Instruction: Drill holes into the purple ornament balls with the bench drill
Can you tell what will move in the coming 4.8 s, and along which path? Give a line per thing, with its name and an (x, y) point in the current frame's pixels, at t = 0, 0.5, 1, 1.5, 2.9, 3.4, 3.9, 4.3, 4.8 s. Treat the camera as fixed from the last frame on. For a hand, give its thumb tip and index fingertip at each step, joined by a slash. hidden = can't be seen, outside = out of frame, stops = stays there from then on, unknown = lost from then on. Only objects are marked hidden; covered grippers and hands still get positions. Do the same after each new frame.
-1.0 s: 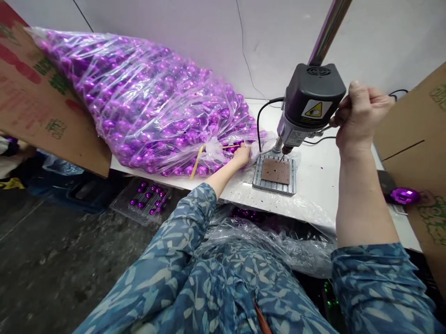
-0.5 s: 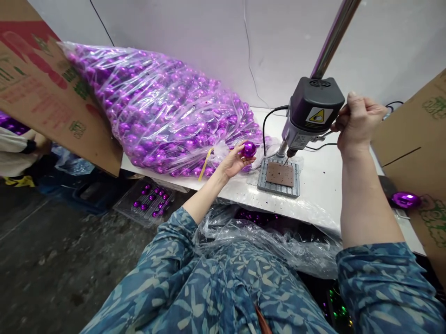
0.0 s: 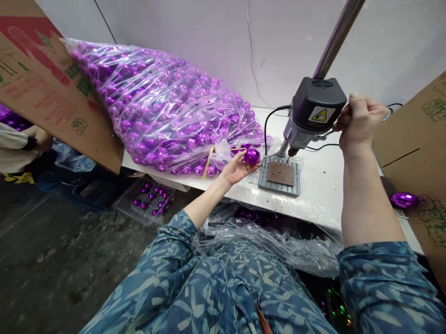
purple ornament ball: (252, 156) (255, 159) (256, 159) (260, 164) (282, 170) stops
bench drill feed lever: hidden hidden hidden (338, 127) (336, 131) (335, 130) (331, 137) (327, 141) (327, 144)
left hand: (245, 151)/(255, 153) (246, 152)/(255, 154) (251, 155)/(258, 154) (258, 163)/(260, 162) (284, 178)/(284, 166) (286, 176)/(282, 165) stops

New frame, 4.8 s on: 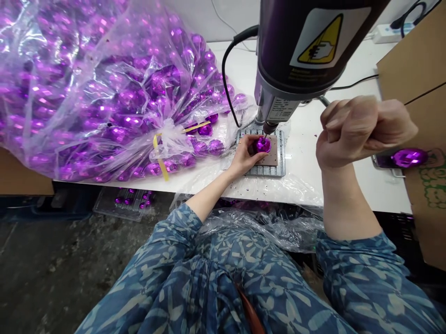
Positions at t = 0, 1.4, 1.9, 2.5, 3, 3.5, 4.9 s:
purple ornament ball: (263, 145) (250, 218) hidden hidden hidden hidden hidden
purple ornament ball: hidden hidden hidden hidden hidden (216, 123) (257, 138)
bench drill feed lever: (330, 108) hidden hidden (346, 70) (351, 61) (351, 62) (356, 69)
left hand: (268, 153)/(260, 139) (247, 232)/(249, 223) (238, 217)/(236, 207) (240, 223)/(246, 220) (211, 132)/(214, 122) (212, 122)/(215, 111) (258, 143)/(255, 129)

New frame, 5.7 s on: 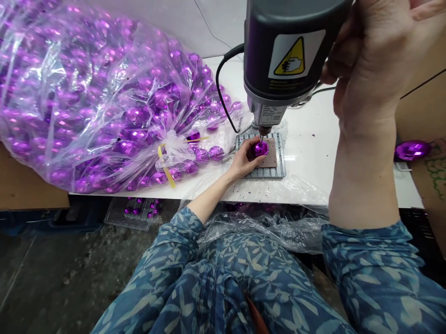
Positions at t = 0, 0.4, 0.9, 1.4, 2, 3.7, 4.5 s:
bench drill feed lever: (328, 74) (325, 80) (316, 103) (314, 107) (312, 112) (331, 69) (333, 68)
left hand: (265, 157)/(260, 140) (266, 156)/(260, 141) (266, 155)/(259, 141) (266, 155)/(259, 141) (266, 155)/(260, 142) (214, 138)/(218, 135) (216, 124)/(222, 125)
right hand: outside/(355, 37) outside/(352, 40) (355, 63)/(326, 109) (339, 95)/(322, 126) (322, 127)/(310, 141) outside/(366, 28) outside/(349, 33)

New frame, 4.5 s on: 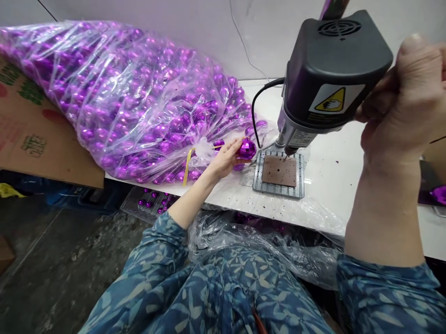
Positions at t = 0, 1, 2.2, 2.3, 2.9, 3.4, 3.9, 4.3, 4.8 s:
purple ornament ball: (246, 148) (265, 163) (279, 167) stops
bench drill feed lever: (365, 111) (363, 117) (363, 119) (363, 119) (353, 130) (347, 138) (343, 141) (342, 143) (360, 120)
left hand: (245, 139)/(249, 140) (266, 161)/(264, 155) (283, 175)/(280, 159) stops
right hand: (406, 38)/(382, 88) (412, 16)/(379, 91) (419, 44)/(377, 91) (418, 48)/(379, 94) (409, 78)/(372, 121) (384, 119)/(356, 151) (361, 151)/(340, 165) (351, 159)/(335, 166) (425, 56)/(374, 108)

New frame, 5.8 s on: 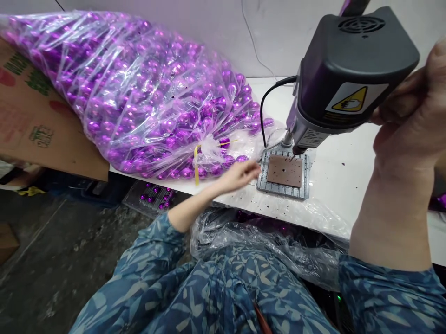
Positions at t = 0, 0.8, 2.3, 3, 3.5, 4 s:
purple ornament ball: (224, 143) (250, 143) (278, 162) (287, 167) stops
bench drill feed lever: (382, 113) (383, 114) (389, 122) (378, 122) (376, 122) (374, 122)
left hand: (258, 175)/(259, 178) (250, 142)/(254, 137) (278, 164)/(274, 155) (287, 174)/(284, 159) stops
right hand: outside/(404, 93) outside/(398, 91) outside/(401, 100) (434, 41)/(406, 99) (440, 41)/(408, 101) (435, 40)/(413, 98)

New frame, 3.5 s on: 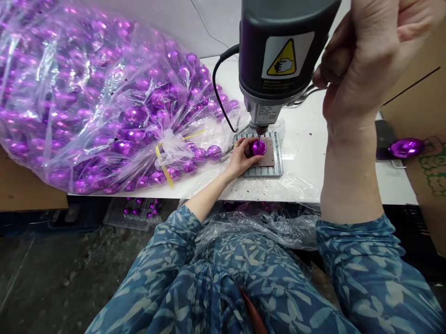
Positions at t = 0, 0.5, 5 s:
left hand: (263, 157)/(259, 142) (263, 156)/(258, 141) (226, 142)/(232, 142)

